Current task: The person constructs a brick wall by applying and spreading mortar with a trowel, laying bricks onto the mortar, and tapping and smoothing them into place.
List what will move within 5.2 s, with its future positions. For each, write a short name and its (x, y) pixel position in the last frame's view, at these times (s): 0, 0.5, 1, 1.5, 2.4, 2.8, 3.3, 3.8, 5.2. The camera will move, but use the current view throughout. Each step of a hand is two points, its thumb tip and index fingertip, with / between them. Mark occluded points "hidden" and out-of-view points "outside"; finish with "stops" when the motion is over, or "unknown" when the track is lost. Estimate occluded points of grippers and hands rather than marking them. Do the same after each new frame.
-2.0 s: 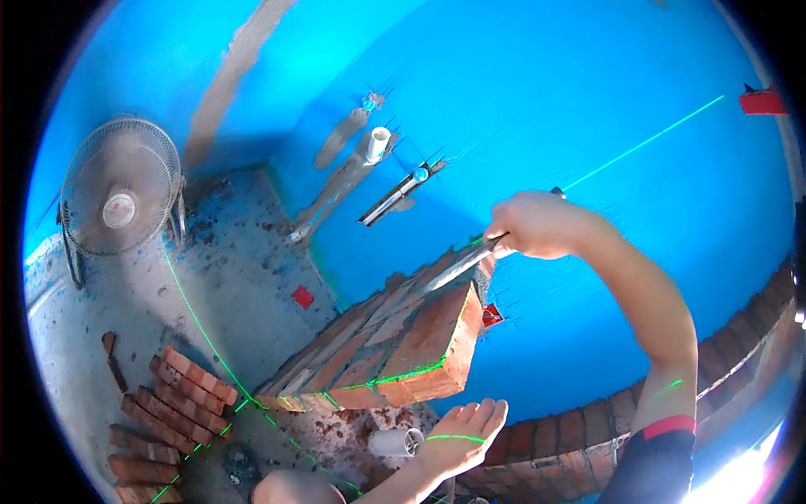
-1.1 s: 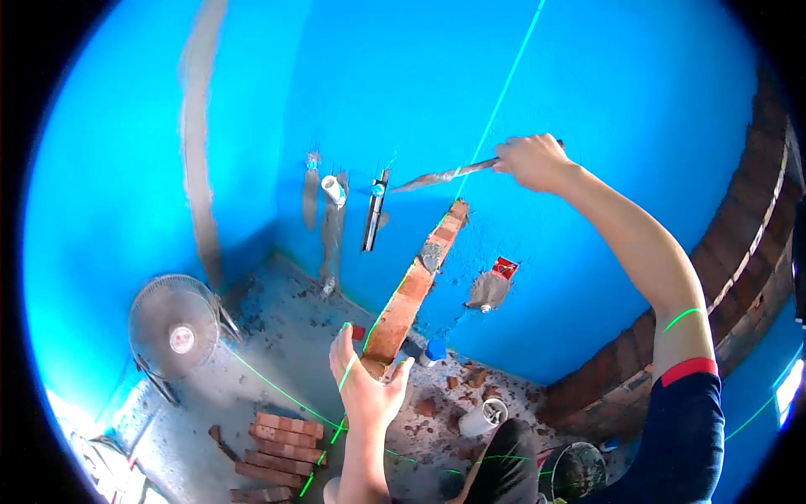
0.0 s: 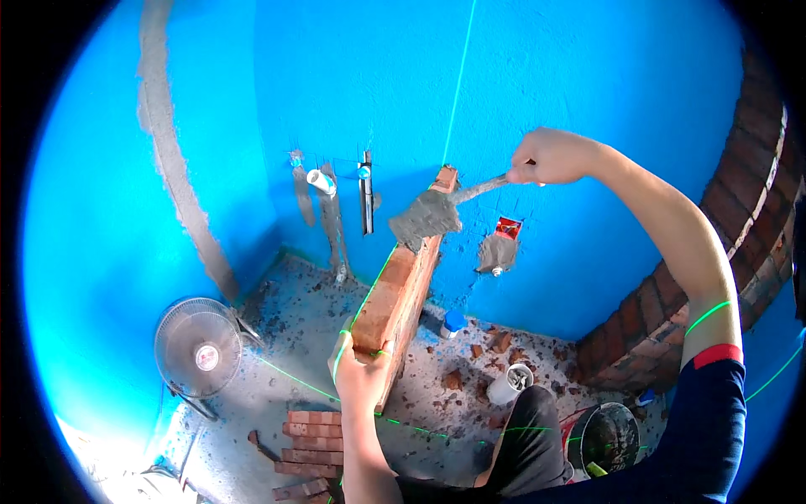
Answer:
metal brick cleaver trowel: (456, 200) (487, 179) (477, 191) (486, 164) (466, 202) (440, 208) (419, 236) (419, 242) (492, 310)
left hand: (391, 345)/(363, 331) (389, 345)/(349, 313) (377, 360)/(322, 335) (452, 375)/(423, 359) (461, 362)/(451, 357) (383, 338)/(335, 310) (377, 337)/(349, 308) (379, 337)/(349, 308) (399, 213)/(378, 202)
right hand: (510, 181)/(534, 184) (536, 182)/(549, 194) (519, 196)/(530, 204) (518, 167)/(532, 174) (512, 236)/(516, 253) (493, 267)/(485, 263) (459, 281)/(462, 284) (463, 286)/(464, 285) (498, 352)/(493, 366)

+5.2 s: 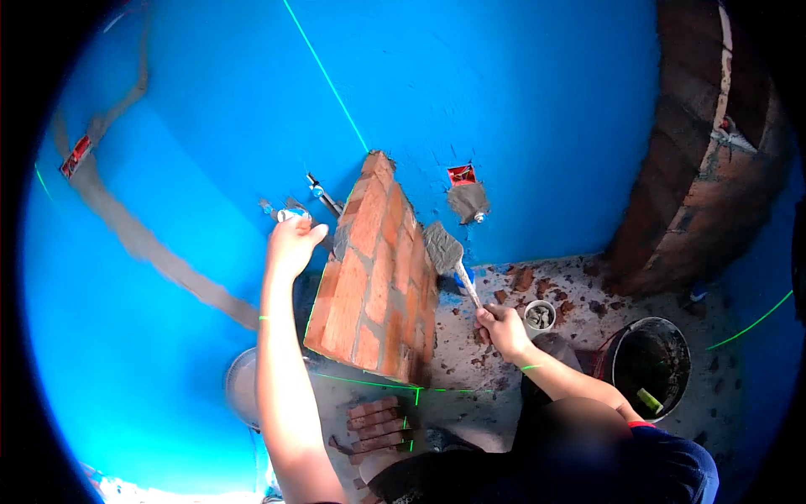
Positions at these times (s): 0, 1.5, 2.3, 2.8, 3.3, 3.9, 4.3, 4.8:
metal brick cleaver trowel: (458, 270) (413, 289) (414, 276) (413, 246) (411, 248) (405, 220) (403, 211) (466, 272)
left hand: (325, 231)/(310, 228) (354, 230)/(338, 231) (355, 229)/(333, 229) (356, 231)/(331, 226) (356, 230)/(329, 227) (360, 231)/(334, 225) (358, 228)/(337, 225) (339, 192)/(304, 190)
right hand: (479, 308)/(479, 324) (428, 330)/(428, 344) (427, 317)/(426, 330) (423, 286)/(421, 298) (423, 285)/(421, 297) (433, 261)/(436, 267) (435, 251)/(439, 253) (488, 309)/(486, 323)

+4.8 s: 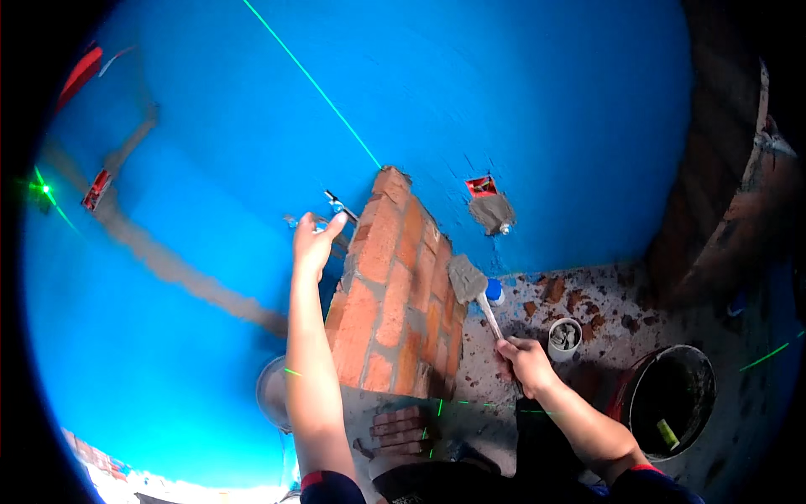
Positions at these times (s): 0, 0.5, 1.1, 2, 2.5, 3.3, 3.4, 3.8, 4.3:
metal brick cleaver trowel: (481, 300) (468, 368) (453, 429) (443, 438) (449, 437) (321, 466) (332, 458) (359, 441) (345, 423)
green-handled trowel: (665, 431) (665, 431) (665, 431) (642, 404) (655, 409) (561, 304) (503, 269) (415, 171) (422, 179)
left hand: (346, 220)/(316, 216) (459, 405)/(473, 396) (458, 442)/(464, 430) (449, 439)/(455, 438) (455, 444)/(463, 441) (343, 483)/(343, 471) (339, 453)/(338, 441) (352, 426)/(353, 417) (356, 412)/(357, 403)
right hand: (502, 339)/(499, 354) (487, 429)/(490, 417) (673, 402)/(679, 403) (657, 409)/(658, 404) (685, 419)/(684, 409) (600, 345)/(594, 341) (545, 309)/(540, 304) (430, 219)/(439, 201) (439, 225)/(443, 206)

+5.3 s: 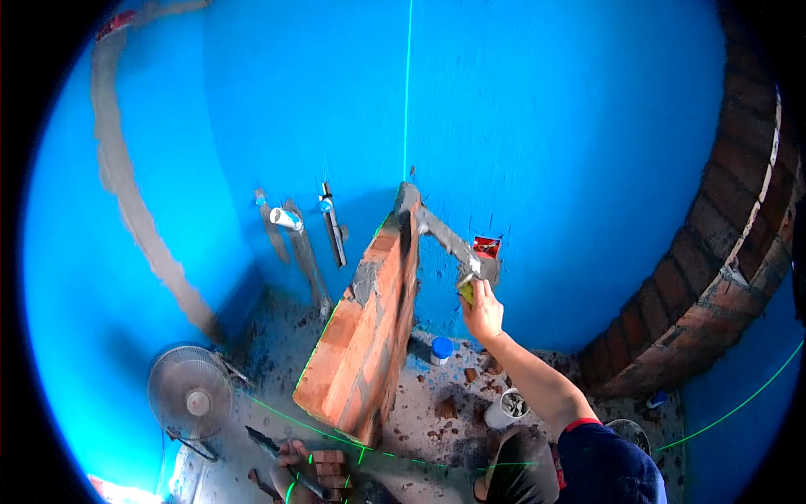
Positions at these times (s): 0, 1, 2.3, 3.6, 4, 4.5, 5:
metal brick cleaver trowel: (280, 455) (285, 456) (291, 453) stops
green-handled trowel: (448, 242) (421, 260) (411, 278) (364, 272) (396, 338) (406, 316) (434, 378)
right hand: (464, 299)/(472, 283) (436, 310)/(444, 301) (433, 328)/(441, 317) (429, 297)/(408, 321) (461, 356)/(448, 377) (469, 341)/(447, 367) (491, 381)/(471, 408)

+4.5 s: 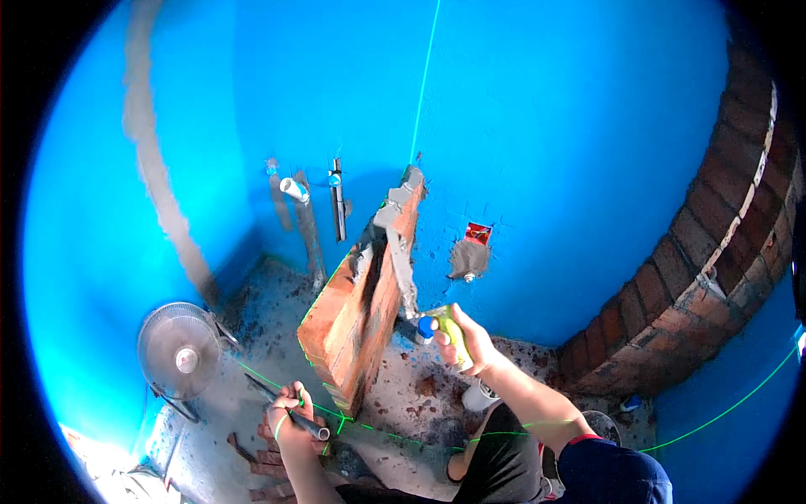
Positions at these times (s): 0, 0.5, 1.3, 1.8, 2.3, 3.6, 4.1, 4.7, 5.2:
metal brick cleaver trowel: (283, 406) (283, 409) (269, 392) (268, 385) (269, 386) (272, 399) hidden hidden (283, 399)
green-handled trowel: (404, 277) (422, 339) (433, 148) (418, 165) (369, 212) (339, 220) (484, 173) (503, 262) (388, 238)
left hand: (294, 400)/(287, 389) (294, 402)/(285, 391) (280, 385)/(272, 380) (282, 381)/(271, 371) (282, 382)/(269, 372) (284, 395)/(271, 383) (321, 358)/(322, 349) (312, 352)/(317, 345) (277, 379)/(285, 377)
right hand: (458, 306)/(436, 328) (475, 346)/(454, 371) (440, 128)/(459, 123) (422, 142)/(444, 135) (386, 176)/(409, 172) (370, 176)/(393, 178) (520, 228)/(510, 222) (526, 283)/(517, 274) (422, 300)/(424, 296)

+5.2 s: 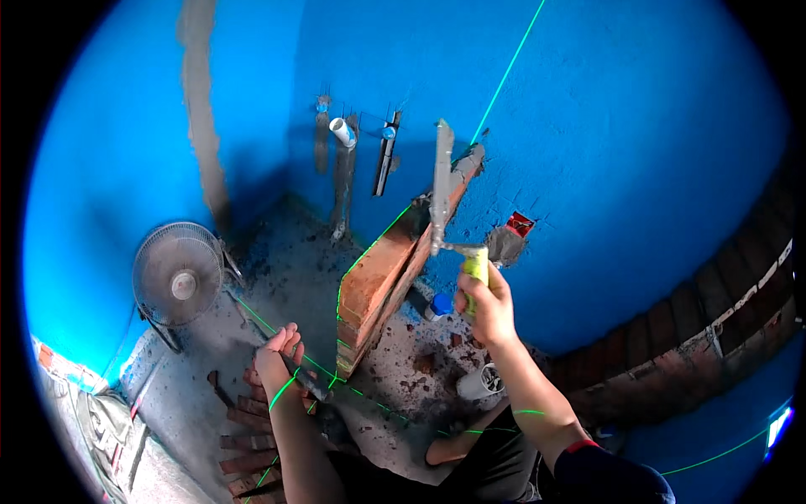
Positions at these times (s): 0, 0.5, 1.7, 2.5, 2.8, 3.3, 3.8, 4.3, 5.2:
metal brick cleaver trowel: (280, 352) (268, 357) hidden hidden (218, 373) (257, 387) (262, 381) (269, 382) (272, 384)
green-handled trowel: (443, 204) (420, 299) (524, 467) (532, 452) (579, 423) (500, 268) (437, 245) (417, 271) (376, 260)
left hand: (278, 329)/(286, 328) (267, 329)/(274, 330) (230, 356)/(220, 367) (214, 338)/(211, 340) (252, 364)/(250, 359) (264, 366)/(271, 370) (273, 367)/(275, 366) (278, 367)/(281, 365) (280, 367)/(282, 365)
right hand: (464, 277)/(465, 273) (454, 364)/(456, 356) (530, 472)/(528, 470) (550, 479)/(549, 474) (593, 471)/(589, 469) (494, 342)/(485, 327) (410, 307)/(428, 291) (428, 343)/(439, 324) (380, 325)/(396, 312)

